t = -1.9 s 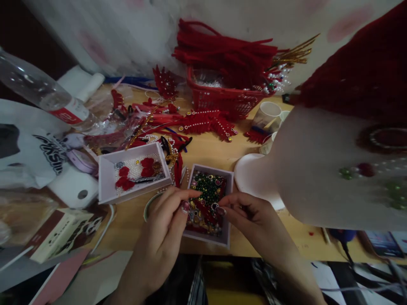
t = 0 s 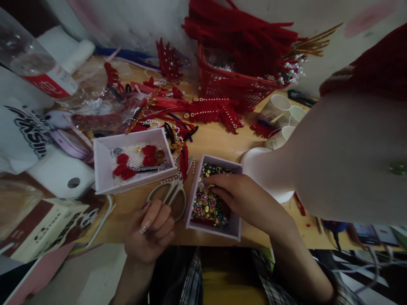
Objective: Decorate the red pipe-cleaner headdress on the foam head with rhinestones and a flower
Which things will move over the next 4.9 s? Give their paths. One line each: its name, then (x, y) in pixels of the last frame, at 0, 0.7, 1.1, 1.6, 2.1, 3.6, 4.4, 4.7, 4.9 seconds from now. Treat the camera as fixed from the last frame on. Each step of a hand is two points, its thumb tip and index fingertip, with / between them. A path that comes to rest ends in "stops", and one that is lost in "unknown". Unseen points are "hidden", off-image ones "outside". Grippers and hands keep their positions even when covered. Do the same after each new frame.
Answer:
left hand: (154, 204)/(144, 227) (157, 204)/(144, 227) (158, 203)/(143, 227) (157, 204)/(143, 224) (155, 206)/(143, 225) (156, 206)/(143, 225) (145, 188)/(167, 181) stops
right hand: (215, 186)/(199, 190) (215, 182)/(207, 180) (206, 185)/(203, 189) (214, 184)/(210, 182) (215, 179)/(211, 183) (214, 180)/(205, 183) (218, 186)/(206, 186) (220, 181)/(216, 180) (210, 180)/(209, 180)

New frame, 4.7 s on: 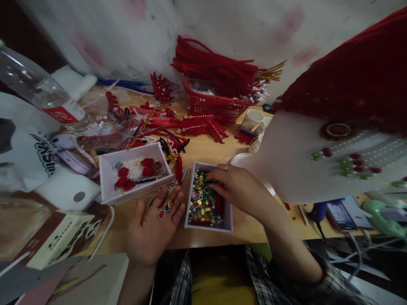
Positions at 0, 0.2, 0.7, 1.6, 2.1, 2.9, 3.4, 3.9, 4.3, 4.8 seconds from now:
left hand: (147, 196)/(165, 188) (146, 197)/(164, 188) (146, 198)/(164, 191) (148, 198)/(164, 194) (148, 201)/(164, 195) (150, 202)/(165, 196) (149, 204)/(164, 198) (150, 204)/(164, 198) (150, 203)/(164, 198) (157, 205)/(165, 198)
right hand: (211, 184)/(208, 184) (203, 184)/(202, 185) (217, 205)/(208, 216) (207, 204)/(212, 210) (224, 193)/(222, 202) (220, 197)/(221, 204) (217, 200)/(219, 204) (221, 195)/(220, 203) (217, 206)/(208, 195) (203, 206)/(199, 196)

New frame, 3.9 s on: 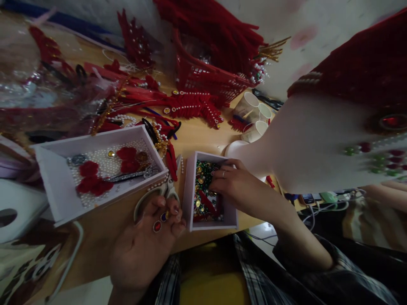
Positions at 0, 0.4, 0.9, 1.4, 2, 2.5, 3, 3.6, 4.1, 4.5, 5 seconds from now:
left hand: (141, 213)/(159, 202) (140, 211)/(158, 202) (150, 212)/(158, 200) (144, 209)/(154, 197) (152, 212)/(160, 200) (153, 213)/(160, 201) (155, 212)/(160, 201) (147, 213)/(158, 201) (154, 210)/(161, 200) (152, 211)/(159, 199) (151, 215)/(160, 201)
right hand: (220, 188)/(219, 197) (219, 200)/(206, 188) (205, 203)/(197, 191) (218, 192)/(218, 198) (211, 185)/(211, 190) (208, 186)/(212, 188) (213, 182)/(211, 189) (207, 180)/(203, 182) (211, 176)/(208, 179) (209, 192)/(211, 195) (220, 184)/(212, 187)

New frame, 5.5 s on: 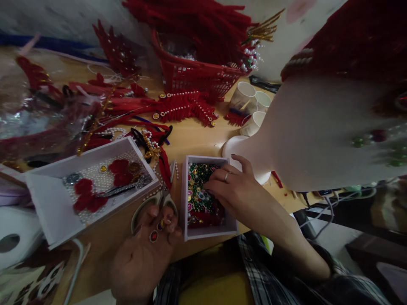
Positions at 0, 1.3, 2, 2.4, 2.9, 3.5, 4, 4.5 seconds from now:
left hand: (141, 227)/(153, 212) (145, 225)/(155, 216) (144, 227)/(152, 219) (145, 225)/(152, 221) (143, 226)/(153, 222) stops
right hand: (214, 188)/(210, 192) (210, 187)/(203, 185) (213, 198)/(202, 196) (199, 211)/(203, 210) (205, 215)/(204, 216) (209, 212)/(208, 213) (199, 207)/(200, 208) (212, 214)/(222, 220)

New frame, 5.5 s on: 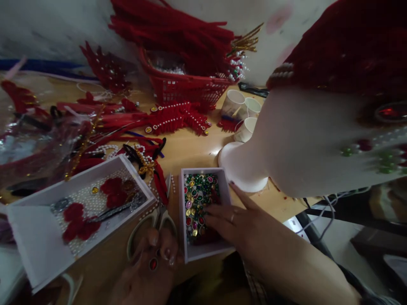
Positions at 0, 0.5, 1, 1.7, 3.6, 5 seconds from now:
right hand: (214, 224)/(198, 214) (207, 207)/(197, 191) (197, 207)/(184, 189) (205, 188)/(202, 191) (214, 187)/(212, 195) (273, 225)/(261, 227)

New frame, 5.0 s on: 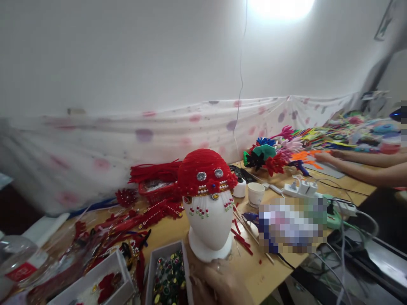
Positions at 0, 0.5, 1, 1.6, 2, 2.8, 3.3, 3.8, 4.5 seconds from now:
right hand: (199, 276)/(195, 283) (245, 292)/(243, 303) (230, 276)/(230, 283) (231, 267)/(232, 272) (227, 271)/(232, 276) (234, 269)/(236, 275) (237, 268)/(238, 271) (234, 270)/(234, 273) (228, 271)/(232, 278)

